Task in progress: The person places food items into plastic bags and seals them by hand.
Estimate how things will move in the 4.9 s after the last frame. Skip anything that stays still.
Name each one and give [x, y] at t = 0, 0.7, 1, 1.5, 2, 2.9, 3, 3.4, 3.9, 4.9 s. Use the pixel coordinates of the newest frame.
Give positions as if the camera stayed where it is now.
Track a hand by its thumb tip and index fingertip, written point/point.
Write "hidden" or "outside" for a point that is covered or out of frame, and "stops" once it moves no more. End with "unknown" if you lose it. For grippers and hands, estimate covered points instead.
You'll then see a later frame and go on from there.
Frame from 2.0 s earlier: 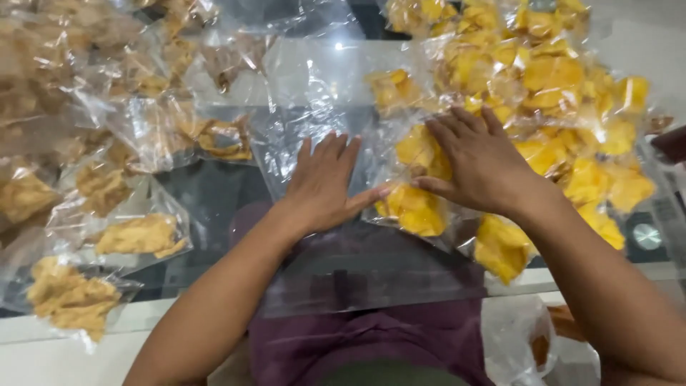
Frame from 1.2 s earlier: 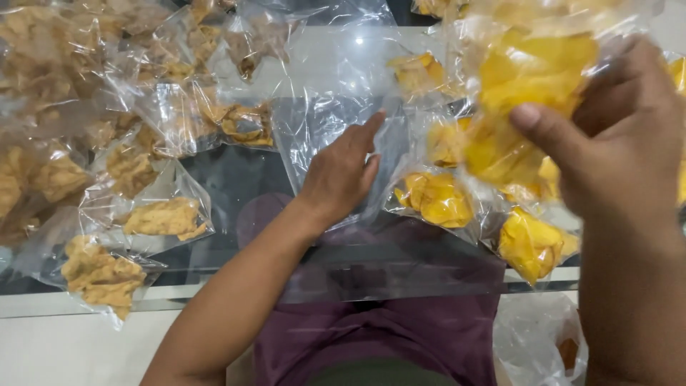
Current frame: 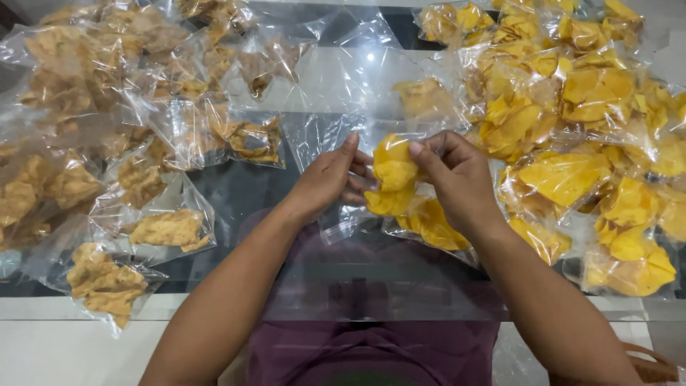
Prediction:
small bag of yellow chips: [392, 175] [393, 205] [394, 204] [396, 211] [396, 213] [388, 214] [388, 213] [391, 206] [392, 204] [393, 197]
left hand: [352, 130]/[374, 166] [387, 157]/[384, 148] [382, 153]/[381, 141] [387, 158]/[387, 149] [380, 161]/[388, 144] [390, 163]/[383, 159] [393, 164]/[383, 158] [390, 163]/[383, 140] [383, 155]/[383, 144] [382, 157]/[381, 139]
right hand: [410, 145]/[419, 158] [413, 154]/[411, 154] [413, 154]/[409, 142] [414, 157]/[412, 140] [423, 160]/[416, 148] [422, 162]/[410, 158] [412, 167]/[408, 158] [417, 166]/[418, 149] [422, 160]/[420, 147] [429, 166]/[411, 163]

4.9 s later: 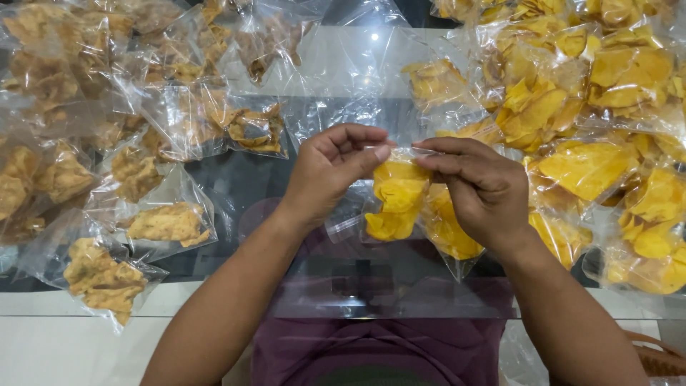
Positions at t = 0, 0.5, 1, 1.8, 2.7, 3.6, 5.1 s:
small bag of yellow chips: [398, 197] [382, 112] [399, 131] [431, 134] [438, 181] [424, 129] [402, 96]
large clear plastic bag: [348, 106] [348, 106] [348, 106] [351, 107] [349, 98] [371, 78] [475, 114]
left hand: [386, 153]/[386, 133] [373, 138]/[366, 129] [430, 193]/[427, 165] [385, 175]/[382, 141] [396, 155]/[380, 99] [415, 193]/[409, 130] [575, 234]/[601, 191]
right hand: [438, 163]/[419, 160] [444, 164]/[452, 136] [446, 151]/[442, 162] [471, 147]/[477, 132] [474, 191]/[469, 174] [461, 151]/[451, 136] [563, 167]/[457, 124]

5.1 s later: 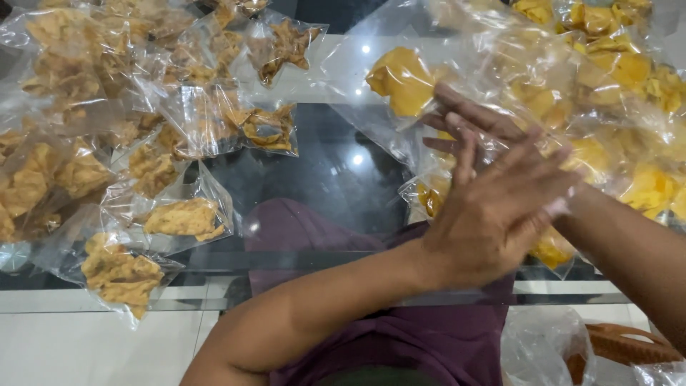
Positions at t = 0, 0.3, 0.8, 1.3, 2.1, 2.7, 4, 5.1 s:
small bag of yellow chips: [402, 81] [368, 82] [355, 131] [336, 134] [329, 134] stops
small bag of yellow chips: [434, 197] [434, 197] [434, 197] [434, 197] [434, 197] [444, 222] [404, 175] [395, 182]
large clear plastic bag: [466, 102] [470, 117] [470, 138] [456, 125] [453, 112] stops
left hand: [560, 209]/[581, 166] [574, 254]/[607, 212] [389, 131]/[376, 83] [373, 147]/[370, 115] [360, 132]/[337, 90] [411, 212]/[378, 211] [390, 162]/[395, 152] [372, 160]/[385, 149]
right hand: [546, 139]/[452, 108] [430, 126]/[404, 88] [389, 142]/[378, 121] [384, 128]/[381, 117] [627, 165]/[656, 120] [415, 299]/[430, 257] [405, 164]/[404, 156] [425, 162]/[416, 152]

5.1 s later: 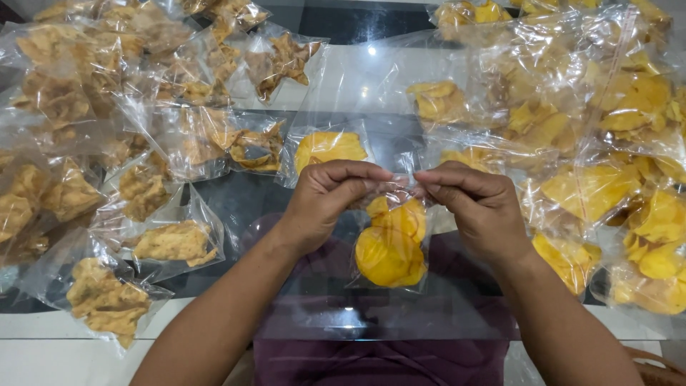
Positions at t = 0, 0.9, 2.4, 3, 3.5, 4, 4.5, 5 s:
small bag of yellow chips: [391, 238] [388, 227] [401, 220] [395, 221] [376, 188] [609, 75] [584, 126] [565, 166]
large clear plastic bag: [454, 123] [454, 123] [454, 123] [454, 123] [454, 123] [454, 123] [454, 123] [474, 144]
left hand: [373, 180]/[387, 169] [393, 184]/[383, 175] [368, 182]/[390, 170] [390, 187]/[386, 176] [414, 227]/[417, 229] [397, 183]/[386, 141] [357, 159]/[343, 123] [359, 153]/[345, 134]
right hand: [428, 183]/[419, 173] [413, 196]/[413, 182] [427, 179]/[415, 172] [427, 183]/[423, 165] [420, 188]/[412, 200] [655, 137]/[629, 142] unknown

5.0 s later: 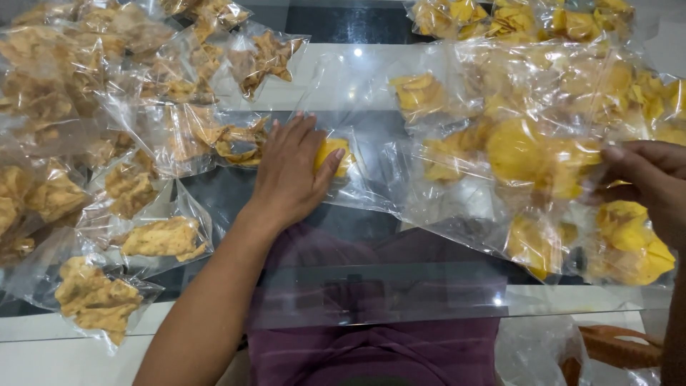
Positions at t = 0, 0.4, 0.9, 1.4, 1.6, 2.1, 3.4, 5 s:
small bag of yellow chips: [539, 158] [443, 148] [366, 110] [345, 102] [330, 109] [310, 122] stops
small bag of yellow chips: [620, 215] [620, 215] [620, 215] [620, 215] [620, 215] [620, 215] [620, 215] [543, 160]
large clear plastic bag: [450, 139] [439, 140] [429, 125] [419, 111] [417, 111] [406, 113] [405, 132] [405, 132]
left hand: [340, 153]/[326, 134] [339, 157]/[321, 117] [341, 159]/[319, 111] [343, 159]/[319, 113] [345, 164]/[321, 113] [346, 169]/[328, 115] [335, 162]/[313, 109] [335, 160]/[329, 129]
right hand: [606, 151]/[591, 160] [497, 142]/[489, 147] [405, 100]/[404, 114] [380, 95]/[383, 106] [364, 99]/[365, 110] [356, 115]/[359, 113] [659, 244]/[672, 233] outside/[626, 174]

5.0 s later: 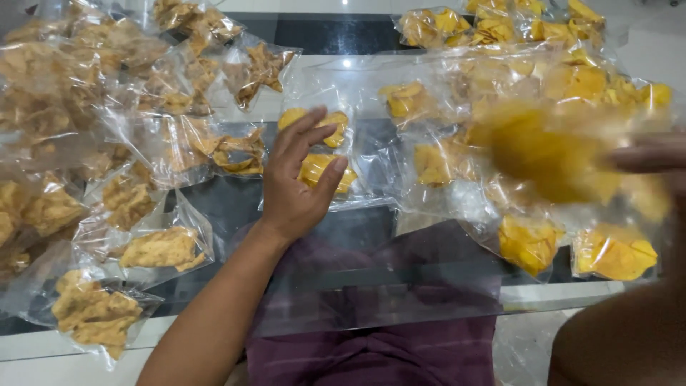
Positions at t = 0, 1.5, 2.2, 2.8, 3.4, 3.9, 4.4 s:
small bag of yellow chips: [541, 153] [366, 218] [366, 220] [365, 223] [369, 221] [369, 217] [369, 209]
left hand: [343, 158]/[336, 129] [354, 168]/[359, 142] [345, 166]/[353, 152] [356, 168]/[346, 167] [349, 166]/[354, 153] [346, 161]/[351, 148] [339, 157]/[350, 145]
right hand: [679, 182]/[620, 162] [387, 159]/[381, 135] [399, 161]/[387, 148] [395, 166]/[379, 161] [389, 167]/[386, 146] [389, 159]/[386, 150] [397, 155]/[386, 146]

